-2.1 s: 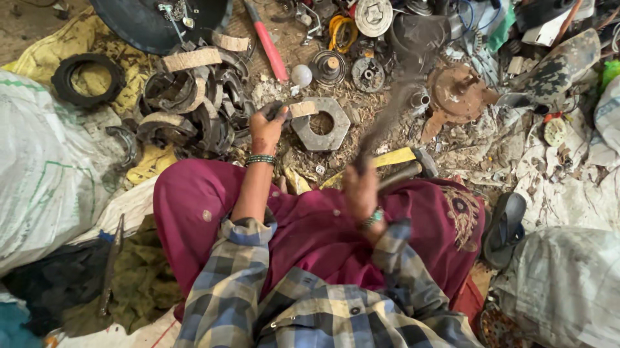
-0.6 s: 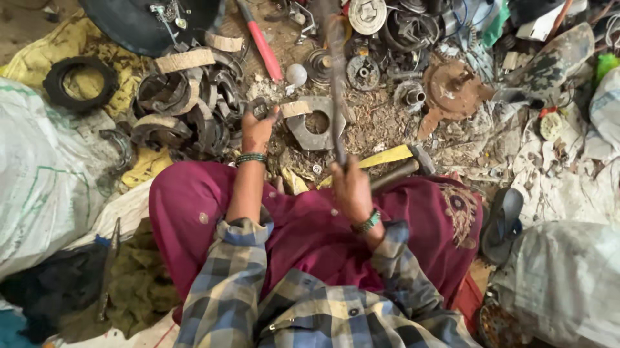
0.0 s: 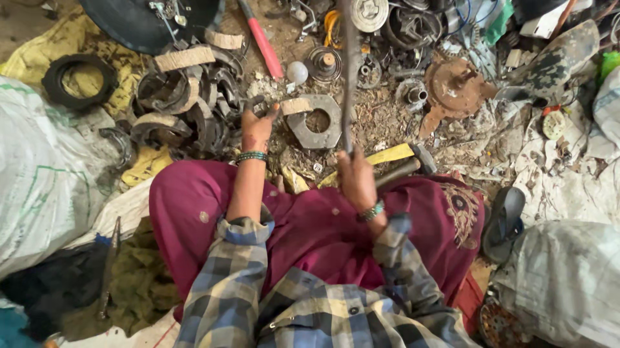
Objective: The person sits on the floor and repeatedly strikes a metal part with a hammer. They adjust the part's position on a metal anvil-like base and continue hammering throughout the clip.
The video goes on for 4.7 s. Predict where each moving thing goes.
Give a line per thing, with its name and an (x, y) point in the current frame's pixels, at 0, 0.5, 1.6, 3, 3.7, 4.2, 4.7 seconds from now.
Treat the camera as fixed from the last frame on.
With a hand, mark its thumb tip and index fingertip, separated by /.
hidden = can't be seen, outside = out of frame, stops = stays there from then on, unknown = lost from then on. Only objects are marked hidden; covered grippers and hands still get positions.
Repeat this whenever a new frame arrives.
long curved metal blade tool: (349, 77) (314, 115) (339, 98) (310, 122) (330, 105) (308, 110) (328, 121)
right hand: (344, 159)/(347, 160) (322, 176)/(331, 169) (337, 179)/(346, 172) (323, 178)/(333, 175) (332, 175)/(339, 172) (319, 175)/(328, 167) (326, 169)/(333, 170)

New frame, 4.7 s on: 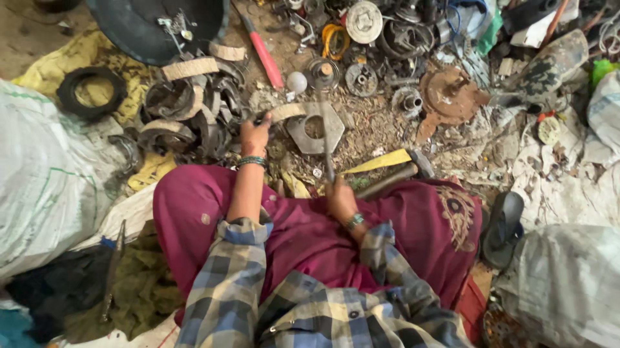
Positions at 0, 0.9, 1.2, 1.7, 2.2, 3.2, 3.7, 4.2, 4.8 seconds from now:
long curved metal blade tool: (325, 128) (327, 123) (345, 122) (349, 114) (336, 124) (355, 111) (337, 120) (328, 133) (329, 132)
curved brake shoe with tan lining: (280, 113) (275, 112) (290, 124) (316, 135) (312, 133) (318, 132) (318, 132) (306, 130) (306, 105)
left hand: (270, 111)/(267, 110) (267, 114)/(264, 112) (285, 127)/(282, 123) (310, 156)/(308, 145) (308, 157)/(308, 147) (303, 158)/(300, 155) (311, 159)/(309, 141) (303, 138)/(299, 129) (310, 111)/(302, 103)
right hand: (323, 173)/(331, 175) (337, 181)/(337, 180) (340, 177)/(343, 173) (345, 168)/(353, 166) (336, 171)/(345, 168) (341, 168)/(349, 169) (336, 170)/(343, 172) (331, 178)/(339, 179) (329, 179)/(339, 176)

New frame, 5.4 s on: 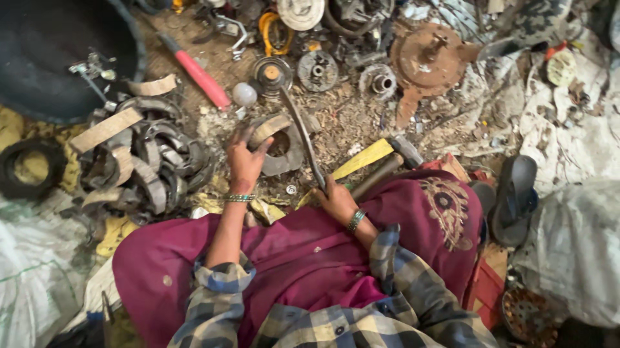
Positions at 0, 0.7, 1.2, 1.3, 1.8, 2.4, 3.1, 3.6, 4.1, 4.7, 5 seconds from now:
long curved metal blade tool: (303, 135) (303, 135) (303, 135) (302, 135) (302, 134) (303, 128) (308, 132) (307, 129) (310, 118) (315, 111) (315, 142)
curved brake shoe with tan lining: (266, 130) (269, 125) (270, 124) (270, 123) (270, 125) (270, 120) (272, 122) (273, 120) (279, 113) (274, 126) (278, 130)
right hand: (314, 191)/(327, 184) (312, 190)/(326, 183) (312, 190)/(325, 184) (311, 190)/(325, 184) (312, 189)/(326, 184) (314, 186)/(327, 181) (314, 181)/(325, 181) (316, 182)/(327, 181) (318, 180)/(328, 176) (326, 186)/(335, 174) (323, 185)/(334, 174)

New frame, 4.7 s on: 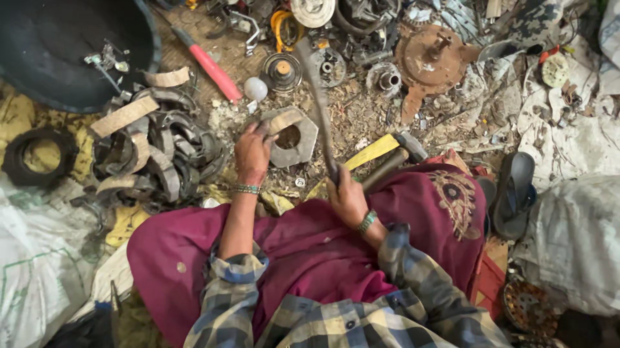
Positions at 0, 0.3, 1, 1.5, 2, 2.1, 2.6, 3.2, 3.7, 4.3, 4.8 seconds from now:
long curved metal blade tool: (321, 108) (319, 139) (321, 111) (332, 126) (315, 129) (321, 102) (331, 111) (319, 94) (329, 113) (346, 93) (300, 128)
left hand: (274, 138)/(267, 124) (277, 141)/(271, 127) (276, 140)/(272, 128) (275, 139)/(272, 128) (278, 140)/(272, 136) (278, 141)/(274, 132) (275, 141)/(270, 140) (271, 134)/(272, 134) (271, 139)/(271, 136) (269, 136)/(267, 133) (272, 138)/(271, 136)
right hand: (329, 183)/(338, 171) (326, 182)/(336, 171) (331, 180)/(342, 165) (337, 176)/(346, 169) (329, 179)/(339, 167) (336, 177)/(347, 164) (336, 171)/(347, 163) (333, 170)/(342, 163) (335, 173)/(346, 161) (344, 173)/(353, 166) (322, 183)/(334, 170)

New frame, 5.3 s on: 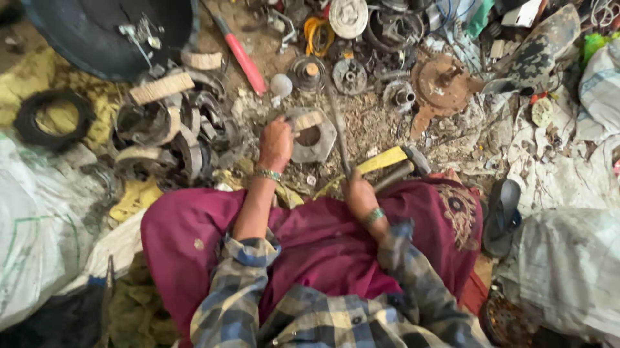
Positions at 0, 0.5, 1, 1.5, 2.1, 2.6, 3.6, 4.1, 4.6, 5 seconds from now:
long curved metal blade tool: (339, 130) (318, 124) (349, 115) (393, 112) (344, 121) (416, 116) (414, 88) (403, 84) (357, 120) (336, 131)
curved brake shoe with tan lining: (301, 121) (296, 120) (301, 121) (300, 121) (301, 122) (301, 121) (301, 120) (298, 120) (300, 122) (286, 115)
left hand: (289, 130)/(287, 129) (289, 129)/(290, 129) (292, 129)/(289, 128) (294, 130)/(292, 126) (294, 128)/(291, 127) (293, 132)/(290, 130) (293, 131)/(290, 129) (291, 132)/(286, 128) (295, 138)/(288, 124) (291, 125)/(280, 110)
right hand: (342, 175)/(352, 171) (338, 176)/(349, 164) (345, 169)/(355, 163) (352, 168)/(360, 161) (345, 171)/(355, 166) (360, 167)/(366, 164) (354, 170)/(366, 158) (363, 166)/(374, 159) (354, 181)/(363, 176) (341, 183)/(348, 177)

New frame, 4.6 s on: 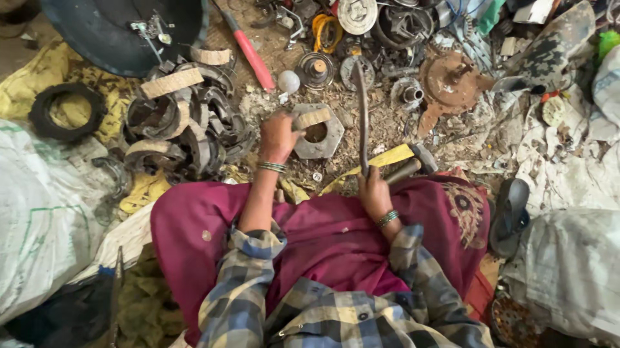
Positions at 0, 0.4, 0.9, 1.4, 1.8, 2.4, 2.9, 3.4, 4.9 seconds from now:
long curved metal blade tool: (364, 118) (343, 129) (348, 115) (339, 101) (302, 128) (329, 112) (330, 114) (333, 118) (356, 108)
curved brake shoe with tan lining: (307, 119) (294, 112) (285, 115) (282, 117) (281, 120) (282, 118) (283, 116) (280, 115) (303, 113)
left hand: (302, 135)/(296, 121) (299, 122)/(288, 107) (271, 100)/(270, 126) (268, 102)/(266, 123) (267, 103)/(266, 124) (268, 103)/(265, 125) (267, 104)/(265, 126) (264, 99)/(262, 123) (290, 117)/(289, 114)
right hand: (360, 179)/(369, 174) (347, 181)/(354, 175) (344, 185)/(352, 173) (336, 179)/(345, 170) (317, 180)/(327, 172) (329, 176)/(341, 168) (327, 177)/(338, 169) (332, 180)/(343, 172) (346, 170)/(354, 167)

